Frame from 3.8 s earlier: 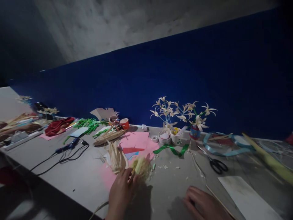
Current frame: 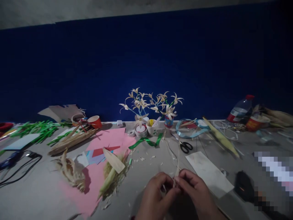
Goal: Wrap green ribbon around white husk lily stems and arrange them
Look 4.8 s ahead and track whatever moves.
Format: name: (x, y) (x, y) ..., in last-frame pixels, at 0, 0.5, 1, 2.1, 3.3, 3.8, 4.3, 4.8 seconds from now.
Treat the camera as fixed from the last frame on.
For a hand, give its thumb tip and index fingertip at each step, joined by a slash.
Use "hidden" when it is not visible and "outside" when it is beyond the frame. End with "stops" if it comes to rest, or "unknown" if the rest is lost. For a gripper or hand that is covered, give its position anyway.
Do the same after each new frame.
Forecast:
narrow white husk strip: (177, 172) (186, 173) (191, 180) (195, 194) (201, 188) (205, 187) (197, 186) (184, 175)
left hand: (175, 189)/(174, 193) (170, 182)/(171, 190) (171, 187)/(171, 190) (167, 185)/(171, 182) (158, 177)/(163, 175) (159, 178)/(162, 172) (167, 183)/(173, 191) (161, 189)/(167, 196)
right hand: (174, 175)/(179, 184) (177, 179)/(180, 188) (176, 185)/(178, 194) (178, 184)/(179, 195) (185, 182)/(188, 196) (186, 181)/(191, 196) (177, 182)/(175, 187) (195, 172)/(195, 173)

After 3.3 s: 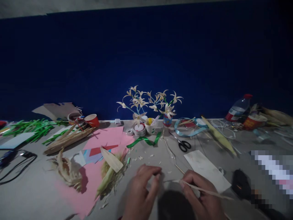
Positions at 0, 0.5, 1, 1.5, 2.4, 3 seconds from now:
narrow white husk strip: (199, 188) (203, 186) (196, 186) (183, 175) (170, 184) (187, 172)
left hand: (157, 177)/(161, 174) (158, 177)/(161, 172) (165, 183)/(171, 190) (159, 188)/(165, 195) (161, 184)/(166, 194) (160, 185)/(163, 194)
right hand: (183, 182)/(187, 196) (185, 181)/(190, 196) (175, 182)/(174, 186) (193, 172)/(193, 172) (175, 182)/(170, 187) (202, 165)/(200, 161)

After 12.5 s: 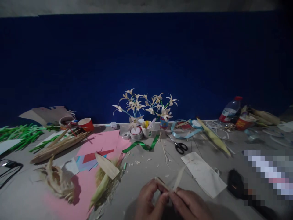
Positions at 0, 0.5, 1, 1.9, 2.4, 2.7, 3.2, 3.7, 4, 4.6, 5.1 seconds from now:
narrow white husk strip: (179, 178) (175, 199) (181, 191) (175, 174) (173, 172) (171, 175) (173, 181) (187, 168) (182, 178) (177, 184) (180, 174)
thin wooden stem stick: (163, 185) hidden hidden (174, 169) (176, 173) (176, 172) (175, 171) (182, 176) (178, 175) (177, 176) (177, 172)
left hand: (167, 193)/(166, 197) (164, 197)/(164, 204) (158, 191)/(157, 198) (160, 202)/(165, 205) (169, 189)/(168, 191) (169, 188)/(164, 193) (159, 183)/(158, 191) (124, 179)/(124, 178) (149, 185)/(156, 176) (173, 207)/(166, 209) (167, 193)/(167, 188)

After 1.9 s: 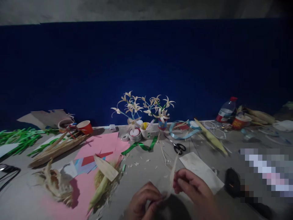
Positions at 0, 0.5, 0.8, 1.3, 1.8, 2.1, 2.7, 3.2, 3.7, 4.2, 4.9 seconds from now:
narrow white husk strip: (173, 174) (171, 172) (169, 175) (172, 180) (185, 168) (180, 178) (175, 184) (178, 174) (178, 172) (173, 175) (176, 175)
thin wooden stem stick: (172, 169) (174, 173) (174, 172) (173, 171) (180, 176) (176, 174) (175, 175) (175, 172) stops
left hand: (159, 201)/(164, 204) (168, 188)/(166, 191) (167, 187)/(163, 192) (157, 183)/(157, 191) (124, 180)/(124, 179) (148, 185)/(155, 176) (171, 206)/(165, 209) (165, 193)/(165, 188) (161, 188)/(156, 169) (166, 188)/(165, 196) (164, 187)/(164, 192)
right hand: (178, 175)/(176, 182) (169, 191)/(175, 197) (169, 191)/(175, 196) (173, 184)/(177, 190) (187, 174)/(190, 180) (180, 181)/(183, 186) (172, 182)/(176, 189) (175, 172)/(180, 182) (173, 172)/(176, 182) (169, 181)/(169, 187) (171, 177)/(172, 186)

